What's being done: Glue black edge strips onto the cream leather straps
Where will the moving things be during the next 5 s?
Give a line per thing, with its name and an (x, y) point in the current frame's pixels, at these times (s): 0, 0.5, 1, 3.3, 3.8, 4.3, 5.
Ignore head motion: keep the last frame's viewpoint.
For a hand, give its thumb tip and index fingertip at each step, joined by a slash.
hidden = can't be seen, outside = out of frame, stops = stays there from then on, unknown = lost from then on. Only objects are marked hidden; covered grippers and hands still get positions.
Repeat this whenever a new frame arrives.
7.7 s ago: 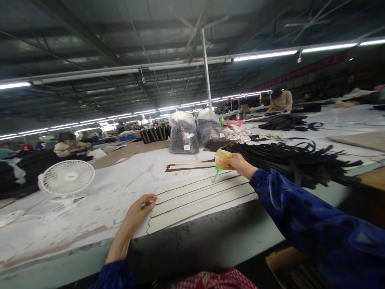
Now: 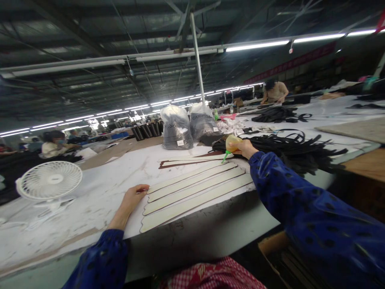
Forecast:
yellow glue bottle with green nozzle: hidden hidden (210, 144) hidden hidden outside outside
black edge strip: hidden hidden hidden hidden outside (199, 262) (185, 215)

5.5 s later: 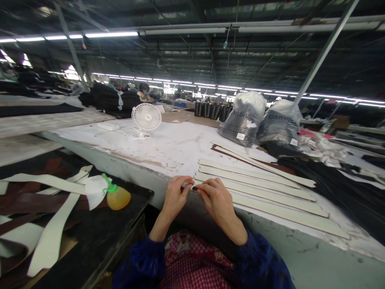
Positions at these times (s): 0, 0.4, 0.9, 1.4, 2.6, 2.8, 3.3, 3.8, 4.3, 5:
black edge strip: (232, 209) (234, 210) (233, 210) (235, 209) (273, 214) (274, 213) (270, 210) (270, 210) (270, 210) (270, 203)
left hand: (190, 184)/(194, 182) (190, 183)/(194, 182) (188, 183)/(194, 182) (187, 191)/(196, 188) (188, 194)/(201, 189) (188, 194)/(201, 189) (184, 189)/(190, 181) (191, 189)/(195, 187) (180, 183)/(184, 178) (201, 196)/(219, 192)
right hand: (199, 188)/(194, 187) (199, 189)/(195, 189) (198, 189)/(194, 189) (198, 187)/(194, 191) (228, 196)/(219, 198) (227, 197)/(219, 198) (227, 196)/(219, 199) (227, 196)/(218, 199) (227, 196)/(219, 200) (255, 199)/(246, 198)

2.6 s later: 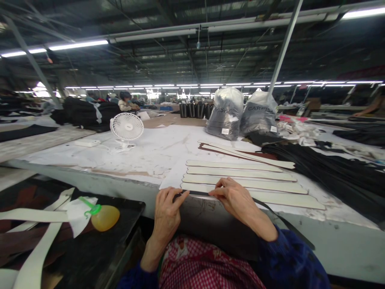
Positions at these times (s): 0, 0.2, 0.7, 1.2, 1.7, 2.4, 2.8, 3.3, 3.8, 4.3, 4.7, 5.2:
black edge strip: (257, 201) (258, 200) (255, 199) (255, 199) (255, 199) (254, 192) (248, 197) stops
left hand: (176, 199)/(189, 191) (176, 199)/(189, 191) (171, 195)/(175, 185) (179, 193)/(183, 190) (166, 190)/(170, 184) (190, 198)/(207, 191) (188, 199)/(207, 193) (188, 199)/(206, 193) (214, 199)/(228, 196) (232, 195)/(241, 194) (228, 196)/(244, 197) (228, 196)/(243, 197)
right hand: (216, 192)/(208, 196) (215, 193)/(208, 196) (215, 193)/(209, 197) (215, 193)/(208, 197) (216, 193)/(209, 198) (240, 190)/(233, 191) (245, 194)/(235, 195) (246, 195)/(235, 197) (244, 195)/(235, 198) (248, 195)/(236, 196) (279, 199)/(269, 196) (279, 201)/(267, 199)

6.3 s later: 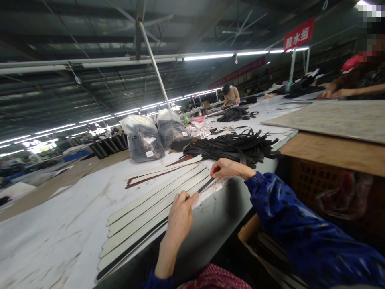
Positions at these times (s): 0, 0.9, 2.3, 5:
left hand: (188, 203)/(198, 193) (189, 202)/(201, 191) (192, 210)/(200, 200) (160, 257)/(171, 250)
right hand: (216, 176)/(212, 177) (218, 175)/(215, 174) (207, 184)/(205, 183) unknown

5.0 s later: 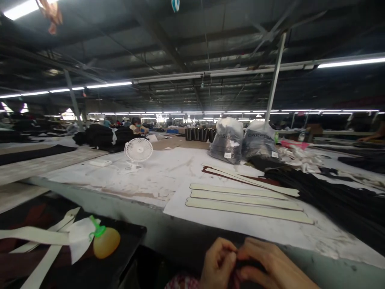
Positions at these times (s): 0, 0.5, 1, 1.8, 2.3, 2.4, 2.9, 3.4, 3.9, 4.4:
black edge strip: (238, 263) (203, 200) (193, 203) (191, 205) (190, 206) (190, 206) (189, 205) (213, 224) (228, 223) (247, 244)
left hand: (237, 250)/(238, 254) (184, 201)/(190, 194) (184, 203)/(189, 195) (183, 203)/(188, 196) (183, 201)/(188, 197) (182, 201)/(188, 196) (181, 203)/(186, 198) (183, 204)/(190, 201) (183, 206)/(192, 199) (180, 208)/(194, 204)

